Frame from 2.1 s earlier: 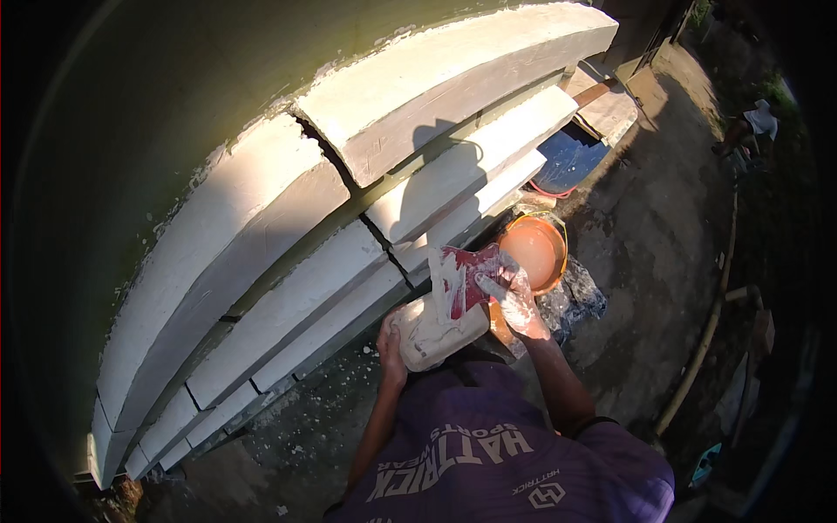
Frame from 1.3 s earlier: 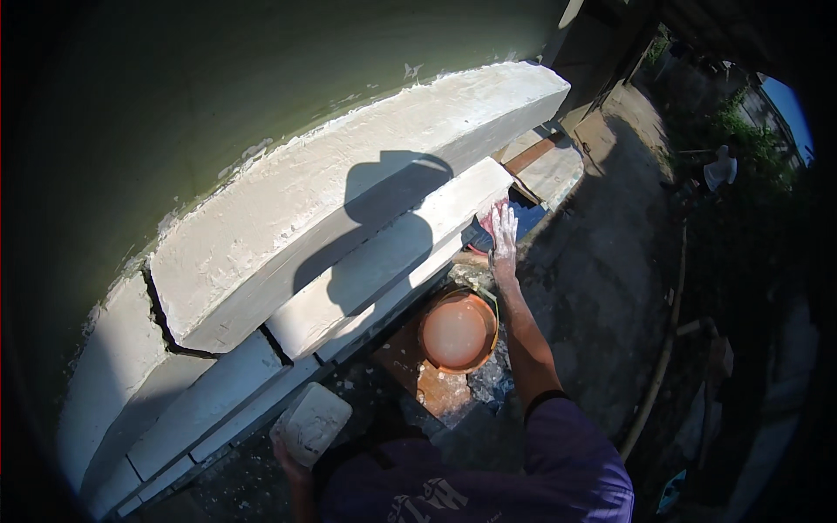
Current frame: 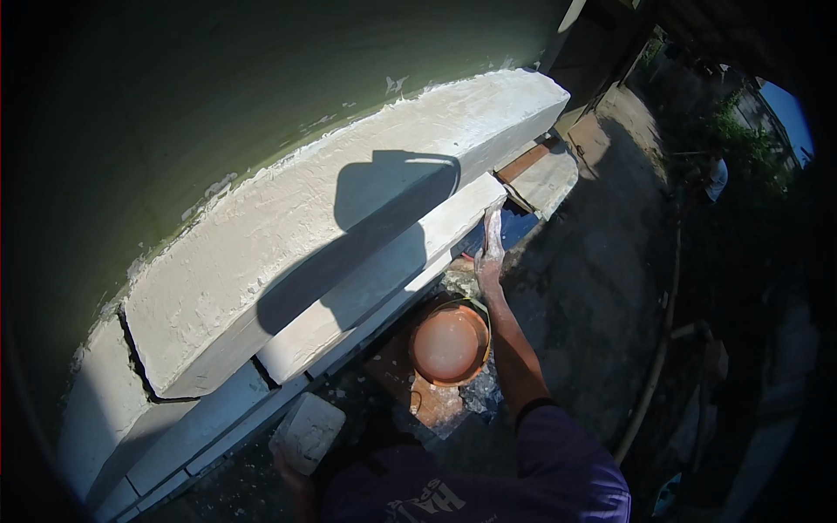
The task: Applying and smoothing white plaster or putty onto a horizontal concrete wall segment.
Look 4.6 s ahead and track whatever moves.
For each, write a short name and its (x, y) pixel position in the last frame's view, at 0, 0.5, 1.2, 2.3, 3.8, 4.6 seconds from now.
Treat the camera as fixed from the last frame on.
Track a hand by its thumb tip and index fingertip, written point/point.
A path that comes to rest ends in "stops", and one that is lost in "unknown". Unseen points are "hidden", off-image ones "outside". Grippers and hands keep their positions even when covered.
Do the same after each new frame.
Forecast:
red plastic putty scraper: (490, 221) (524, 212) (477, 208) (480, 222) (472, 213) (381, 302)
right hand: (481, 247)/(488, 221) (517, 228)/(520, 200) (486, 234)/(486, 208) (472, 236)/(484, 220) (463, 231)/(462, 209) (394, 324)/(373, 294)

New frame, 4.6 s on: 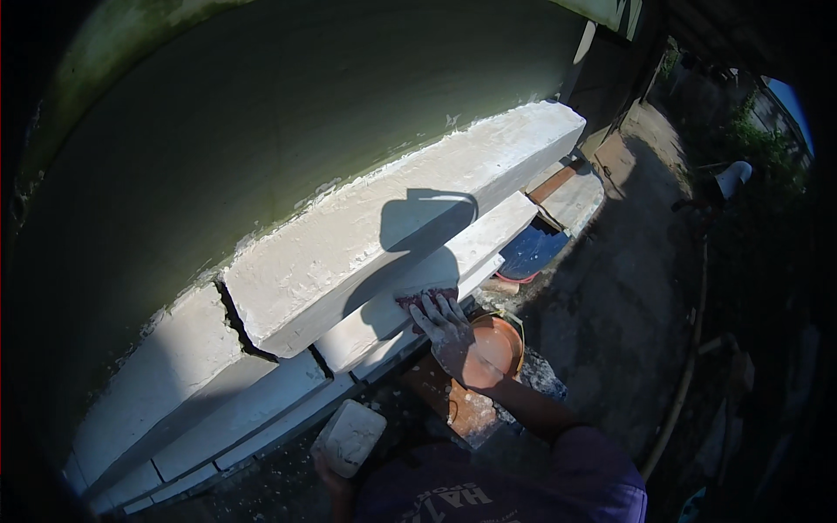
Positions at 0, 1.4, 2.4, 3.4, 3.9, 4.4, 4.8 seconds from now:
red plastic putty scraper: (428, 303) (375, 348) (406, 307) (470, 259) (485, 241) (537, 242) (448, 298)
right hand: (438, 323)/(421, 296) (392, 382)/(371, 363) (420, 340)/(394, 321) (489, 279)/(473, 263) (489, 261)/(480, 239) (530, 259)/(535, 239) (458, 330)/(461, 316)

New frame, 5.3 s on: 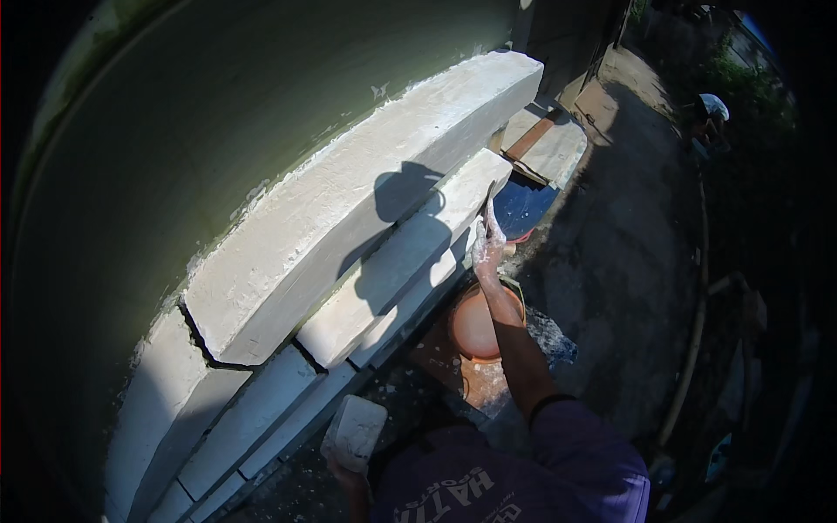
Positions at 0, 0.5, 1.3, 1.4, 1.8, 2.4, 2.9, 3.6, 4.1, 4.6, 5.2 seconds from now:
clear plastic tub of white putty: (354, 433) (350, 435) (360, 491) (361, 503) outside outside outside outside outside outside outside
red plastic putty scraper: (489, 209) (348, 360) (339, 378) (336, 418) (415, 448) (422, 449) outside outside outside hidden outside
left hand: (326, 454)/(331, 438) (328, 458)/(332, 443) (340, 518)/(340, 501) outside/(341, 512) outside outside outside outside outside unknown
right hand: (480, 227)/(488, 206) (369, 396)/(361, 380) (356, 403)/(350, 386) (354, 429)/(343, 416) (429, 453)/(425, 442) (410, 446)/(408, 444) outside outside outside unknown

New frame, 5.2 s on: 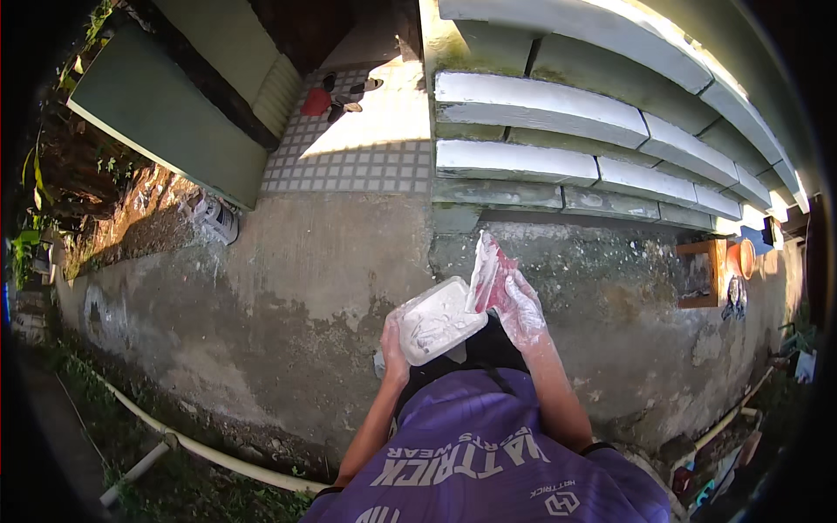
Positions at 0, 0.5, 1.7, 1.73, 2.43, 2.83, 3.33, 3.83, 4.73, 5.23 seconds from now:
clear plastic tub of white putty: (439, 322) (413, 289) (382, 231) (382, 230) (402, 223) (414, 203) (404, 191) (392, 188) (400, 212) (361, 211)
red plastic putty scraper: (490, 273) (533, 288) (581, 202) (580, 200) (504, 200) (456, 168) (396, 178) (416, 160) (482, 199) (457, 208)
left hand: (390, 323)/(403, 311) (370, 282)/(386, 275) (360, 208)/(372, 198) (358, 210)/(370, 199) (364, 208)/(377, 205) (374, 186)/(386, 186) (375, 164)/(393, 168) (364, 168)/(380, 171) (369, 191)/(384, 193) (324, 201)/(342, 198)
right hand: (508, 282)/(503, 268) (536, 296)/(543, 285) (582, 209)/(595, 205) (573, 204)/(587, 199) (496, 205)/(504, 201) (475, 170)/(481, 164) (401, 179)/(404, 169) (424, 160)/(429, 152) (476, 214)/(491, 206) (458, 209)/(467, 204)

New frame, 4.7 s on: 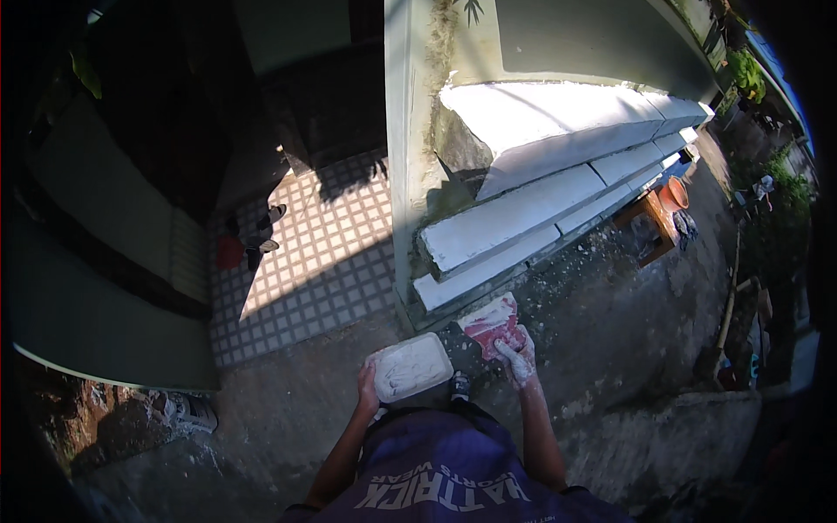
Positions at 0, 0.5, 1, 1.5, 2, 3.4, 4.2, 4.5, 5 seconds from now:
clear plastic tub of white putty: (411, 367) (370, 383) (363, 393) (363, 397) (358, 400) (397, 386) (464, 366) (462, 363) (451, 374)
red plastic putty scraper: (493, 326) (451, 329) (468, 322) (467, 317) (461, 314) (473, 295) (482, 353) (483, 350) (453, 390)
left hand: (370, 363)/(381, 355) (330, 392)/(342, 378) (324, 407)/(336, 392) (326, 411)/(338, 395) (323, 416)/(333, 401) (355, 393)/(366, 380) (425, 365)/(432, 353) (428, 372)/(434, 358) (406, 401)/(410, 382)
right hand: (496, 343)/(503, 327) (453, 330)/(458, 320) (466, 317)/(468, 311) (464, 315)/(466, 309) (459, 312)/(460, 307) (480, 301)/(479, 296) (497, 353)/(487, 335) (499, 347)/(492, 333) (464, 397)/(465, 376)

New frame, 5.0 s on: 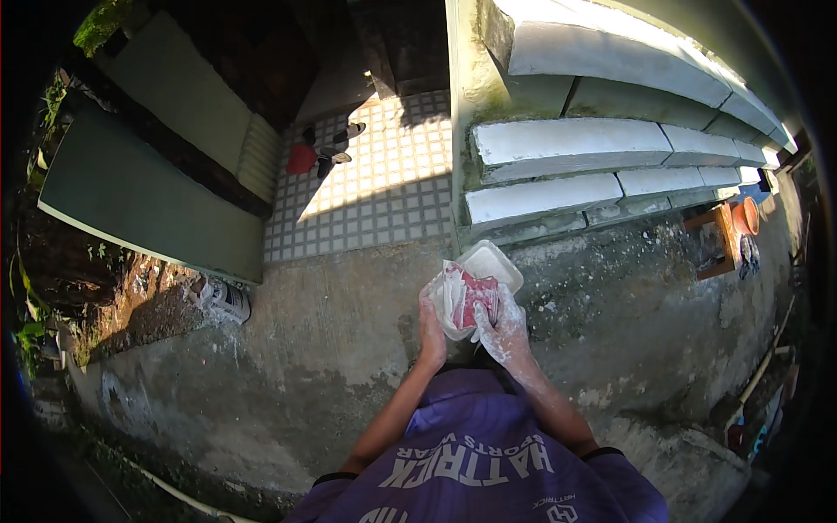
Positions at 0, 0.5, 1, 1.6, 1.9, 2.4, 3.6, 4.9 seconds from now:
clear plastic tub of white putty: (476, 288) (440, 320) (489, 331) (521, 311) (496, 317) (457, 335) (443, 340) (419, 363)
red plastic putty scraper: (471, 297) (516, 317) (500, 314) (516, 310) (506, 279) (467, 321) (540, 271) (527, 230)
left hand: (423, 300)/(435, 285) (393, 328)/(408, 313) (449, 315)/(463, 299) (477, 310)/(483, 292) (449, 322)/(455, 301) (419, 320)/(428, 302) (399, 337)/(410, 326) (390, 389)/(393, 372)
right hand: (480, 307)/(487, 287) (525, 333)/(535, 319) (511, 315)/(508, 288) (525, 310)/(508, 294) (514, 286)/(498, 259) (478, 322)/(466, 307) (536, 288)/(545, 277) (526, 232)/(528, 223)

